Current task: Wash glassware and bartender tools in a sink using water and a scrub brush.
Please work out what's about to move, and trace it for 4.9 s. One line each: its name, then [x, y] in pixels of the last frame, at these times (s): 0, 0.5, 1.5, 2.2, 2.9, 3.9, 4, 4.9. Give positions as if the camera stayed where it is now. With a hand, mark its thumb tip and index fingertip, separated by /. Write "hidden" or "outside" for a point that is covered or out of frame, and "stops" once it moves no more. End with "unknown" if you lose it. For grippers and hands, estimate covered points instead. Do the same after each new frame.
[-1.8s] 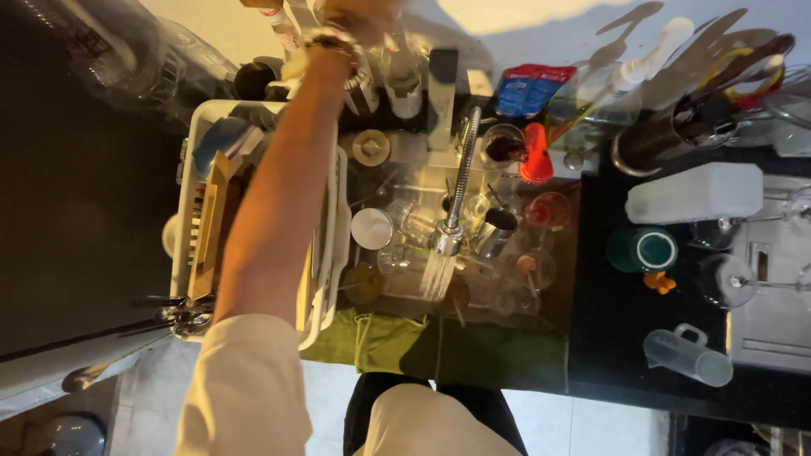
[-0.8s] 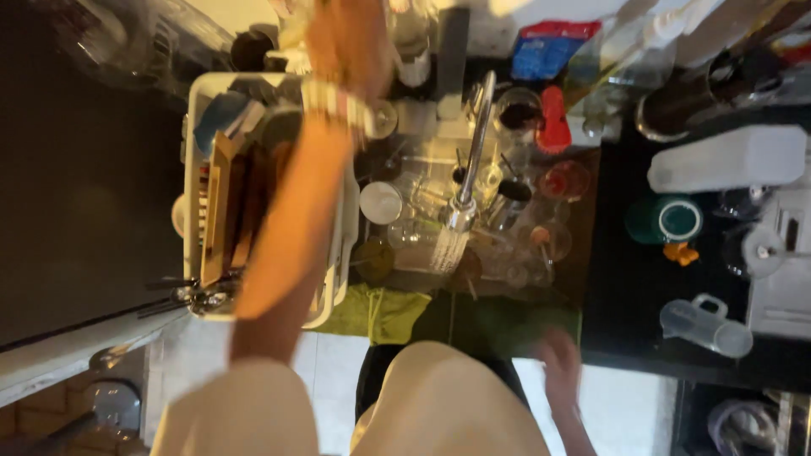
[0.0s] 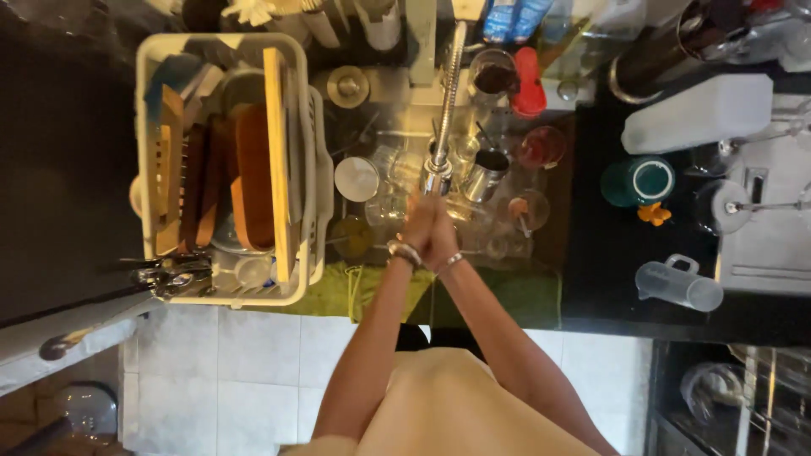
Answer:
dark scouring pad: [494, 80] [494, 80] [494, 80] [494, 80] [487, 77] [433, 214] [432, 214] [512, 194]
clear plastic tub: [493, 75] [493, 75] [493, 75] [493, 75] [491, 72] [434, 207] [433, 208] [474, 204]
left hand: [427, 196]/[418, 180] [435, 204]/[434, 190] [428, 197]/[423, 192] [416, 243]/[411, 230] [417, 227]/[413, 220] [415, 192]/[439, 189] [416, 192]/[439, 190] [457, 193]/[476, 191]
right hand: [441, 195]/[418, 197] [439, 195]/[418, 196] [438, 190]/[412, 195] [482, 175]/[482, 166] [474, 97]/[488, 78] [435, 232]/[428, 209] [435, 232]/[428, 209] [514, 168]/[505, 176]

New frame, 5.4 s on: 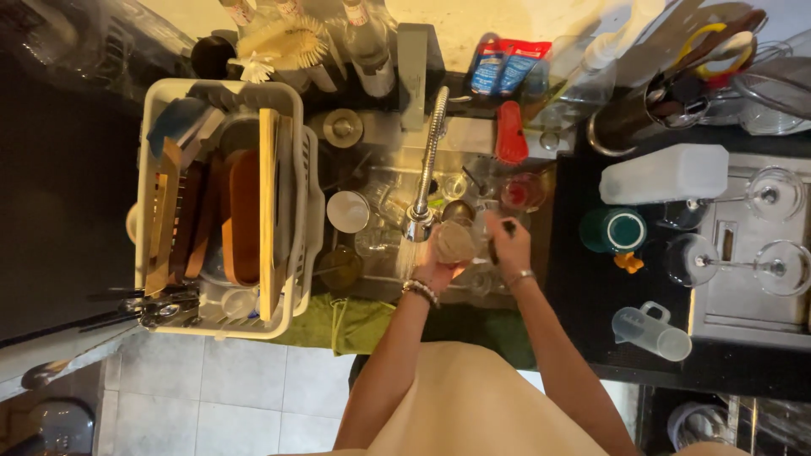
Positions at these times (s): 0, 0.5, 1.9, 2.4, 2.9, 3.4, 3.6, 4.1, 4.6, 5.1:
dark scouring pad: [502, 237] [502, 140] [469, 263] [464, 245] [459, 248] [437, 255] [431, 240] [497, 269] [510, 262] [527, 271]
clear plastic tub: [454, 242] [479, 127] [483, 114] stops
clear drinking glass: [373, 242] [373, 242] [383, 231] [427, 262] [443, 243] [419, 248] [421, 249] [399, 239] [388, 244] [381, 237]
left hand: [433, 231]/[455, 228] [434, 225]/[445, 231] [402, 248]/[371, 207] [424, 260]/[438, 257] [454, 222]/[457, 235] [436, 231]/[436, 235] [428, 235]/[428, 240] [379, 212]/[388, 216] [355, 206]/[353, 212] [361, 201]/[341, 201]
right hand: [500, 221]/[494, 233] [490, 139]/[495, 142] [477, 242]/[466, 248] [473, 234]/[471, 225] [466, 268]/[452, 246] [436, 239]/[437, 240] [417, 237]/[428, 237] [484, 259]/[496, 254] [501, 249]/[512, 243] [513, 258]/[527, 257]

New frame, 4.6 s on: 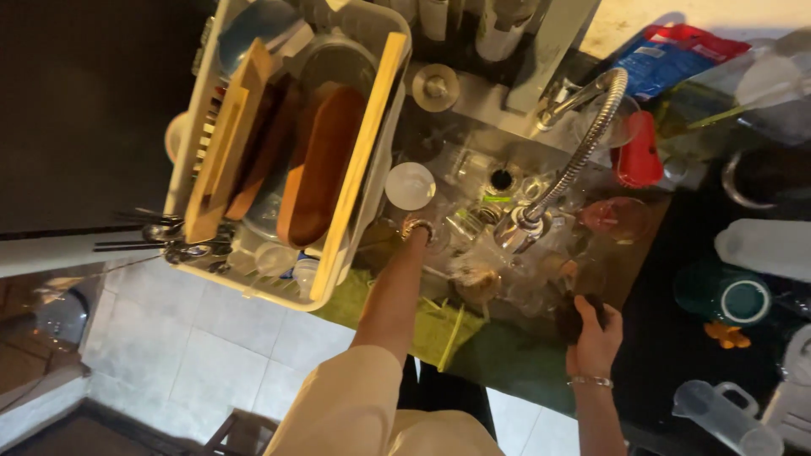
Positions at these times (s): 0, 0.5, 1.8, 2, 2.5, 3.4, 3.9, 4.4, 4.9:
dark scouring pad: [582, 315] [598, 331] [556, 324] [570, 312] [542, 318] [543, 313] [570, 333] [547, 302] [554, 297]
small white bowl: [409, 186] [402, 185] [565, 356] [566, 352] [556, 328] [448, 236] [410, 194] [418, 200] [418, 200]
left hand: [416, 192]/[409, 196] [421, 187]/[397, 178] [571, 311]/[576, 307] [555, 293]/[585, 303] [539, 279]/[552, 288] [428, 213]/[442, 219] [426, 199]/[420, 202] [410, 273]/[408, 269] [471, 306]/[481, 278]
right hand: [581, 301]/[595, 298] [590, 315]/[605, 317] [594, 311]/[575, 298] [574, 334]/[575, 307] [558, 300]/[533, 308] [560, 295]/[542, 289] [594, 323]/[576, 314] [572, 286]/[562, 282] [576, 273]/[566, 284]

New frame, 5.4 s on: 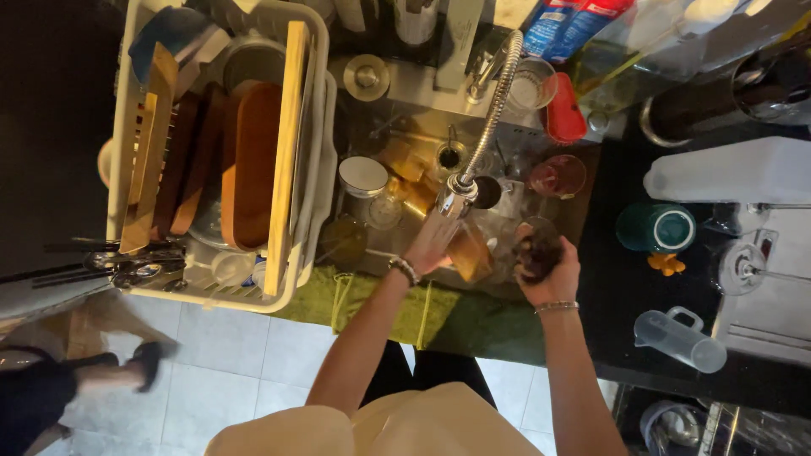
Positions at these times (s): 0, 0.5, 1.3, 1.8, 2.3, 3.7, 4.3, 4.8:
dark scouring pad: [537, 253] [510, 236] [443, 247] [444, 250] [482, 244] [478, 274] [489, 295] [548, 298]
tall clear glass: [466, 251] [461, 275] [463, 261] [459, 260] [486, 254] [452, 256] [457, 261] [432, 258]
left hand: [454, 241]/[455, 222] [471, 260]/[477, 268] [444, 228]/[452, 231] [454, 224]/[456, 226] [490, 232]/[490, 224] [477, 238]/[478, 233] [472, 247]/[477, 247] [424, 231]/[433, 237]
right hand: [559, 234]/[539, 230] [526, 219]/[520, 218] [454, 284]/[452, 252] [445, 286]/[452, 245] [488, 261]/[481, 239] [484, 257]/[487, 254] [473, 291]/[486, 290] [546, 281]/[549, 295]

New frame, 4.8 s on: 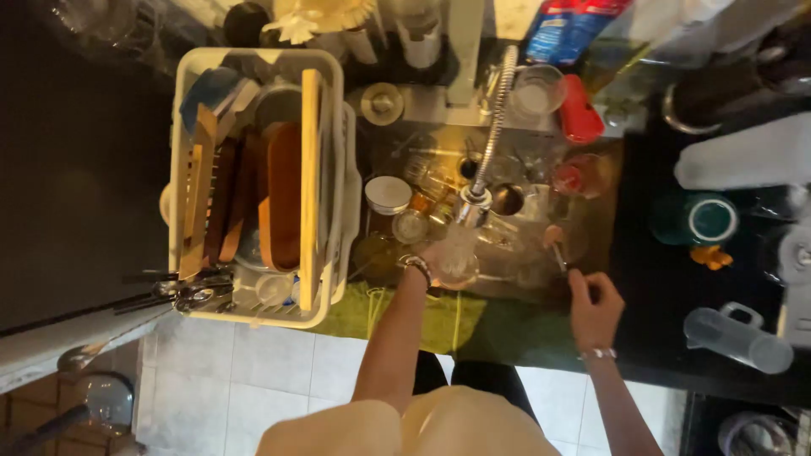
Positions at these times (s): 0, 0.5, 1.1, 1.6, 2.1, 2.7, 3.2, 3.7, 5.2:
dark scouring pad: [577, 291] [560, 288] [575, 295] [514, 283] [521, 264] [501, 245] [501, 242] [564, 243] [488, 266]
tall clear glass: [454, 260] [474, 270] stops
glass mug with handle: [375, 256] [371, 252] [419, 256] [476, 269] [465, 278] [470, 269] [484, 261] [499, 268] [495, 274]
left hand: [445, 233]/[456, 238] [416, 257]/[404, 251] [408, 254]/[406, 252] [442, 238]/[453, 237] [473, 268]/[484, 262] [484, 268]/[485, 250] [499, 273]/[489, 239] [503, 262]/[507, 243] [483, 238]/[492, 239]
right hand: [573, 273]/[577, 288] [568, 271]/[570, 286] [570, 276]/[571, 293] [523, 272]/[514, 259] [510, 259]/[519, 241] [490, 225]/[495, 232] [500, 225]/[500, 231] [542, 226]/[544, 234] [513, 285]/[494, 257]

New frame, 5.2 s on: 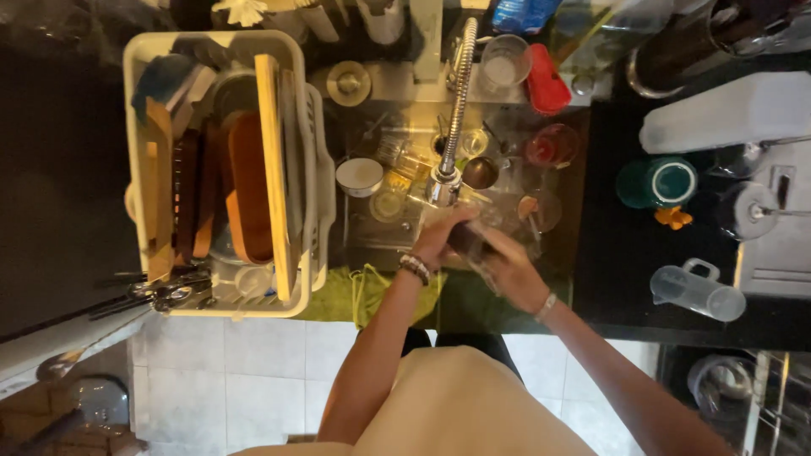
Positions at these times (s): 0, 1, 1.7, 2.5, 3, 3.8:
dark scouring pad: [466, 239] [512, 251] [498, 228] [462, 229] [443, 239] [494, 228]
small white bowl: [359, 177] [359, 177] [359, 166] stops
glass mug with handle: [471, 246] [387, 241] [391, 227] [391, 227] [391, 227] hidden
left hand: [461, 213]/[470, 214] [369, 217]/[359, 226] [356, 181]/[355, 182] [364, 161]/[362, 164] [397, 248]/[396, 252] [416, 222]/[408, 217]
right hand: [492, 256]/[471, 230] [525, 250]/[510, 231] [514, 206]/[497, 209] [474, 219]/[464, 217] [447, 217]/[438, 220] [483, 223]/[493, 219]

